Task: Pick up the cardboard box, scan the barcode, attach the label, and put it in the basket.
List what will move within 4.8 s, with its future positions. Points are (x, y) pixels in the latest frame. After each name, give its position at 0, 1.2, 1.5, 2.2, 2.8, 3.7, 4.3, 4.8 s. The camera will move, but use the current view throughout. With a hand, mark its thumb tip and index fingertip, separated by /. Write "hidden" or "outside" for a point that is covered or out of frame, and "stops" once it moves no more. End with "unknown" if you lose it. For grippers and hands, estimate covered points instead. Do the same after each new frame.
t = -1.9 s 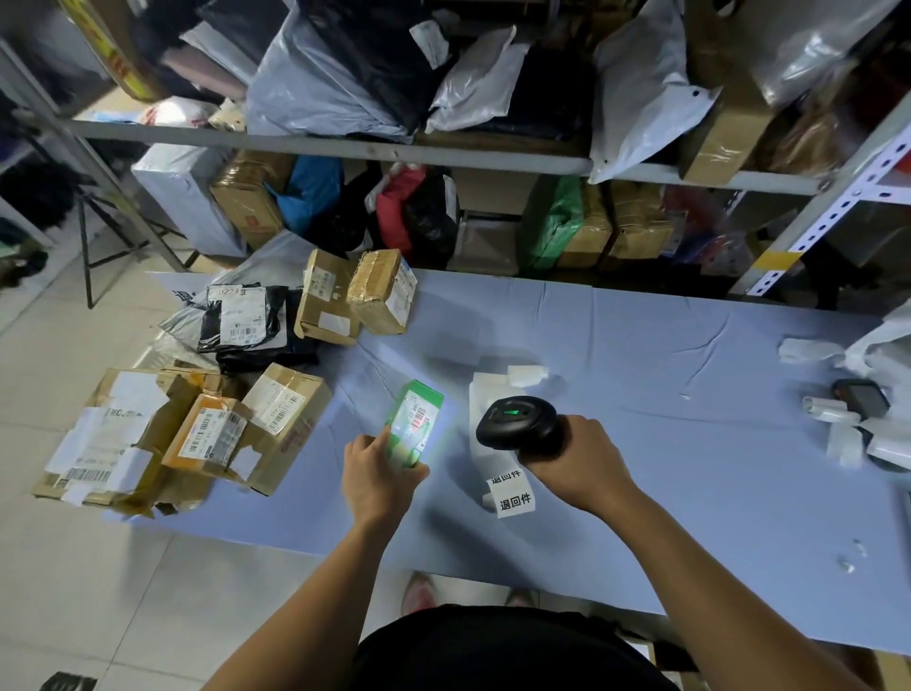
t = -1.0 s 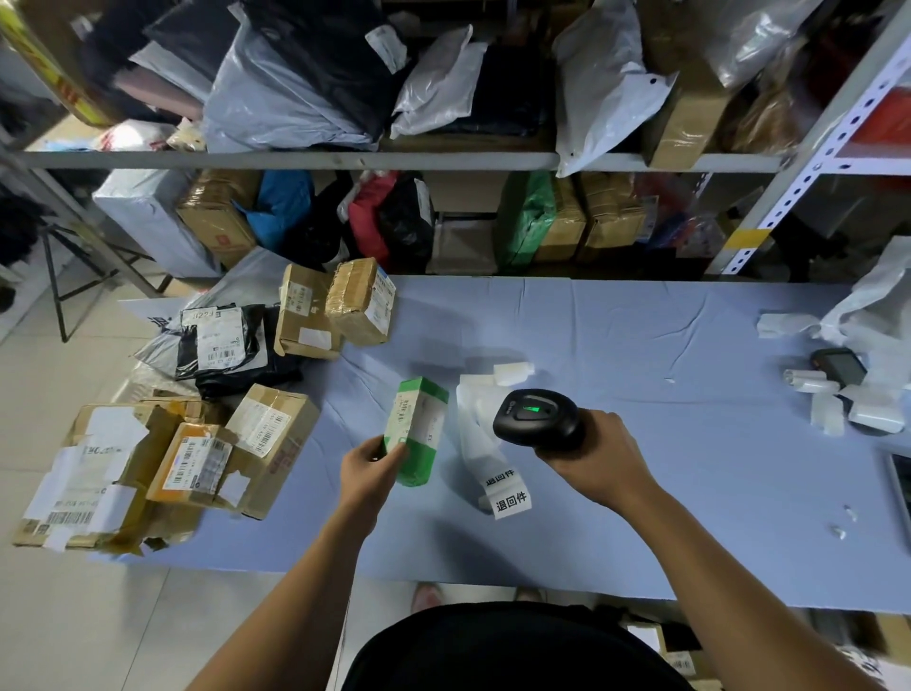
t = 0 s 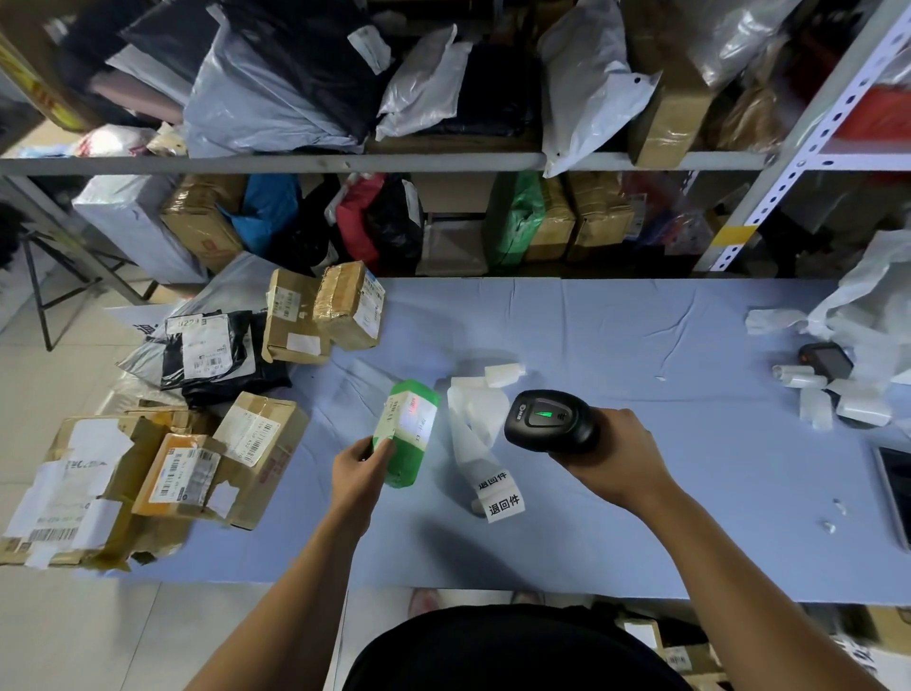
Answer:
small green box: (406, 432) (426, 445) (421, 434) (388, 430) stops
black barcode scanner: (552, 425) (572, 470) (572, 476) (577, 485) stops
white strip of label backing: (475, 439) (475, 439) (475, 439) (477, 434) (475, 430) (472, 475) (466, 475) (479, 430)
white return label: (504, 504) (504, 504) (504, 504) (490, 504) (483, 471) (430, 427) (404, 426) (404, 445)
left hand: (394, 443)/(397, 447) (425, 521)/(409, 489) (423, 487)/(410, 475) (464, 490)/(457, 486) (489, 472)/(493, 469) (428, 441)/(423, 438) (409, 430)/(404, 420) (392, 440)/(389, 427)
right hand: (553, 443)/(574, 446) (562, 491)/(579, 483) (561, 500)/(588, 483) (496, 489)/(498, 469) (486, 472)/(484, 452) (437, 405)/(450, 406) (420, 427)/(435, 413) (420, 450)/(425, 436)

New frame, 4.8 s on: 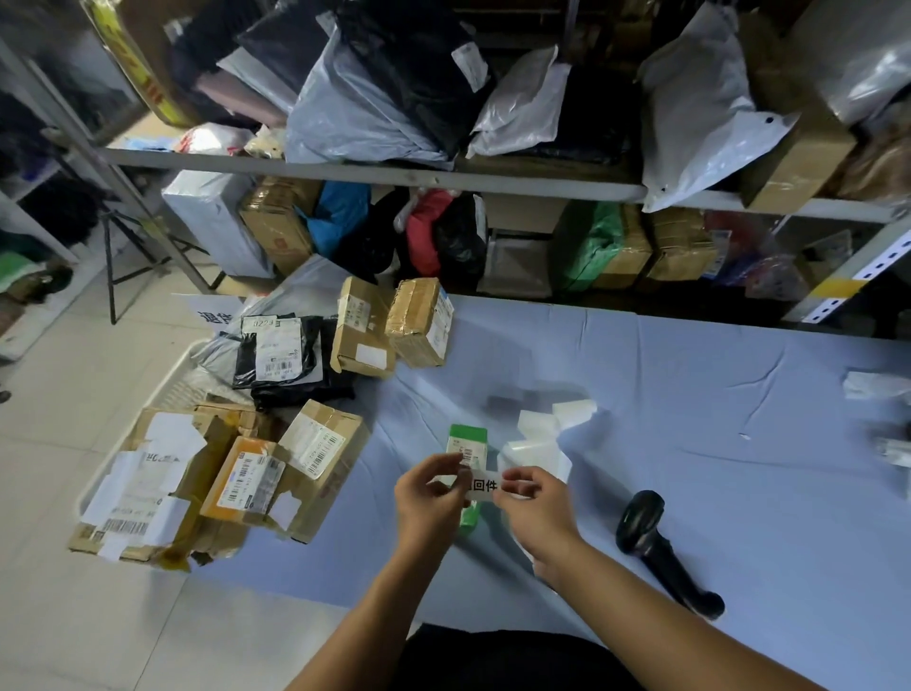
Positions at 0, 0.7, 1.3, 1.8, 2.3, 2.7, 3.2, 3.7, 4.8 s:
small green box: (465, 463) (465, 463) (465, 463) (456, 477) (415, 542) outside outside outside (162, 460)
white return label: (483, 486) (461, 496) (458, 495) (461, 502) (415, 565) outside outside outside (167, 484)
left hand: (466, 476)/(466, 463) (448, 483)/(446, 477) (444, 485)/(437, 479) (452, 501)/(446, 495) (402, 571)/(399, 546) outside outside outside (136, 479)/(145, 466)
right hand: (496, 490)/(502, 478) (474, 498)/(476, 491) (468, 496)/(474, 486) (466, 509)/(468, 492) (422, 579)/(425, 550) outside outside outside (148, 477)/(163, 468)

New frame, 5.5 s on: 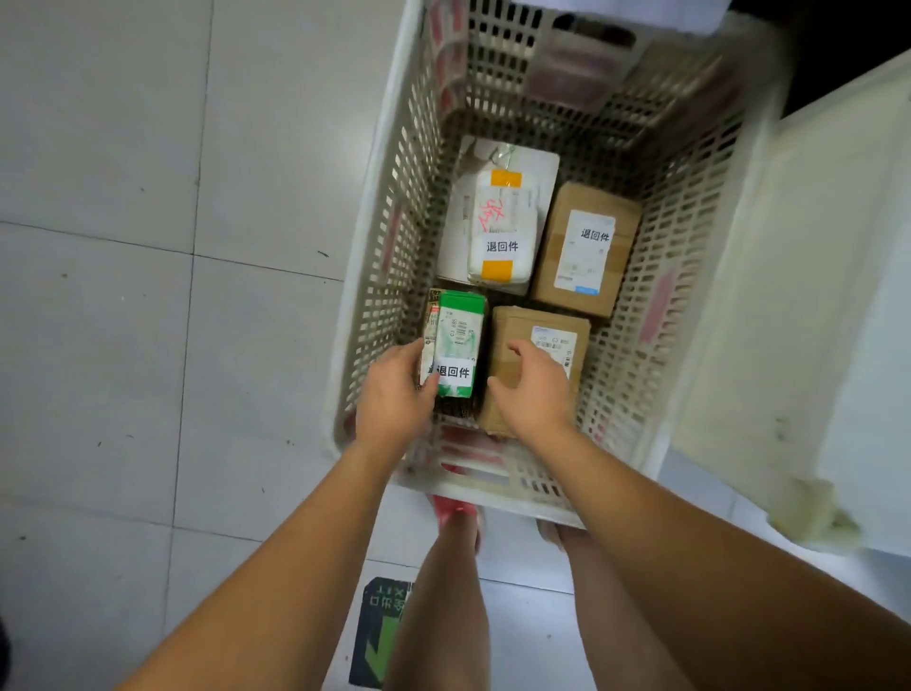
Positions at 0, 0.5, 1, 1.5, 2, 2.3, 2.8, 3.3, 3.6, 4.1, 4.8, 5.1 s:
small green box: (457, 345) (473, 377) (473, 377) (473, 377) (473, 377) (473, 377) hidden hidden hidden hidden hidden hidden
white return label: (453, 372) hidden hidden hidden outside outside hidden hidden hidden hidden hidden hidden

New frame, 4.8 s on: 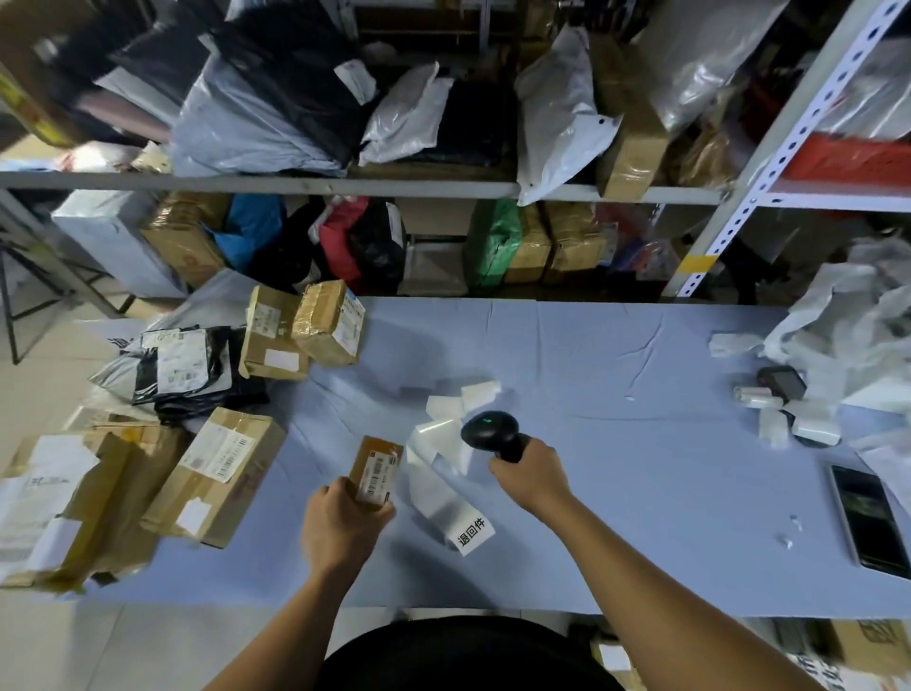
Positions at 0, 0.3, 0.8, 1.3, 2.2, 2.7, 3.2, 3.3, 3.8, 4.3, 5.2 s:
black barcode scanner: (497, 437) (454, 454) (460, 470) (531, 473) (551, 507) stops
white strip of label backing: (437, 456) (437, 456) (437, 456) (437, 456) (439, 461) (439, 448) (439, 445) (438, 445) (439, 443) stops
white return label: hidden hidden hidden (469, 532) (470, 532) (445, 506) (444, 490) (443, 489) (445, 494) (452, 487) (476, 489)
small orange cardboard box: (374, 472) (372, 463) (359, 463) (372, 481) (374, 492) (365, 500) stops
left hand: (394, 503)/(362, 493) (386, 500)/(350, 476) (380, 498)/(339, 469) (392, 501)/(364, 498) (383, 514)/(357, 511) (444, 510)/(445, 484) (447, 479)/(446, 493) (450, 478)/(453, 484) (446, 483)/(448, 480) (456, 474)/(454, 479) (380, 419)/(385, 418)
right hand: (500, 463)/(499, 465) (455, 476)/(470, 485) (466, 493)/(479, 501) (523, 505)/(536, 487) (483, 538)/(479, 506) (453, 486)/(459, 467) (447, 486)/(457, 457) (450, 483)/(458, 457) (455, 484)/(461, 467) (460, 477)/(462, 464) (499, 471)/(493, 463)

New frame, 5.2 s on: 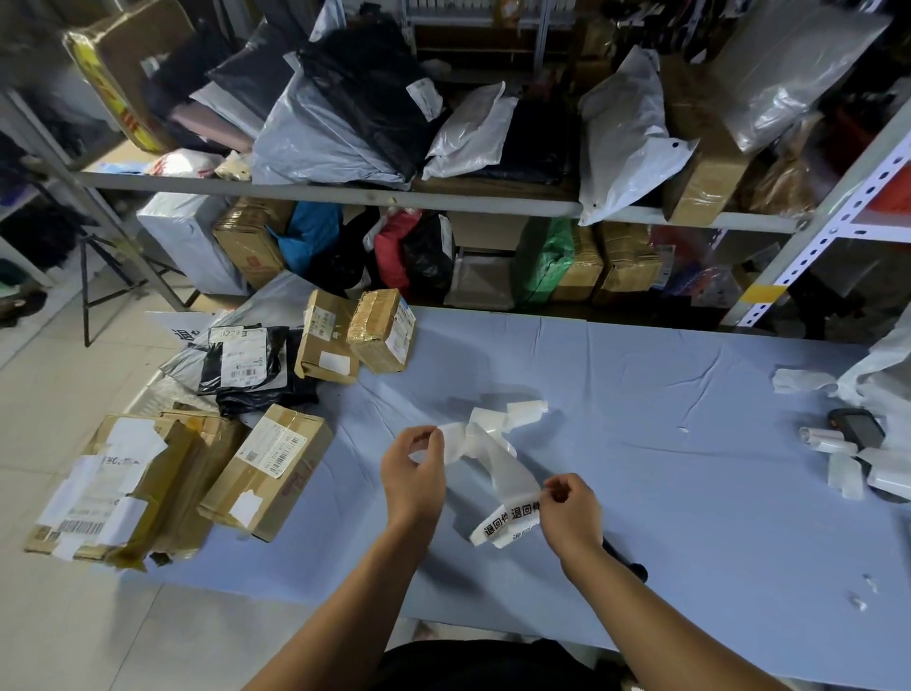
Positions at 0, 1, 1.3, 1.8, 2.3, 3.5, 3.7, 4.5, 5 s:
white return label: (524, 510) (414, 476) (418, 475) (420, 476) (419, 477) (365, 466) (276, 500) outside outside
small orange cardboard box: (411, 509) (411, 509) (411, 509) (411, 509) (410, 504) (363, 497) (279, 536) outside outside
left hand: (436, 431)/(442, 431) (402, 464)/(402, 464) (403, 467)/(406, 468) (404, 464)/(406, 465) (406, 464)/(409, 440) (345, 496)/(350, 485) (257, 537)/(266, 523) outside outside
right hand: (549, 494)/(543, 486) (427, 472)/(436, 457) (427, 466)/(434, 467) (431, 471)/(437, 468) (438, 473)/(437, 471) (371, 498)/(378, 483) (291, 529)/(301, 507) outside outside

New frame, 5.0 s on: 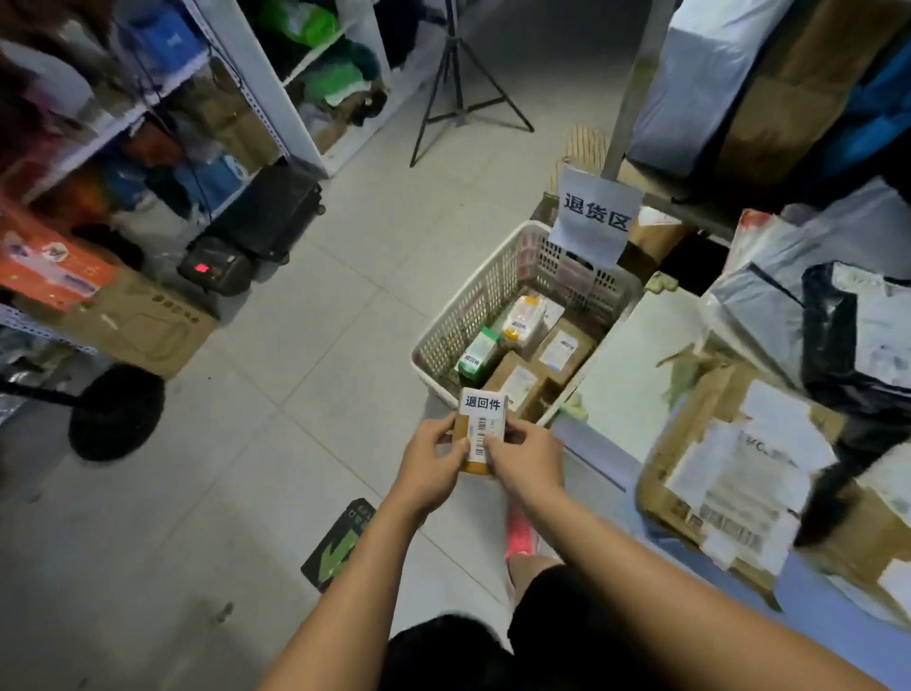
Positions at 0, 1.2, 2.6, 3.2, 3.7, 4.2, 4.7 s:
white return label: (483, 403) (557, 325) (555, 339) (555, 339) (555, 339) (555, 339) hidden
small orange cardboard box: (481, 430) (554, 338) (547, 349) (547, 349) (547, 349) (547, 349) hidden
large cardboard box with torn white labels: (743, 470) (743, 470) (743, 470) (743, 470) (740, 463) outside outside
left hand: (465, 441)/(472, 416) (542, 341)/(545, 330) (564, 151)/(572, 135) (702, 375)/(697, 348) (722, 488)/(710, 439) outside outside
right hand: (486, 432)/(488, 418) (551, 347)/(558, 341) (646, 199)/(668, 169) (880, 488)/outside (760, 506)/(806, 499) outside outside

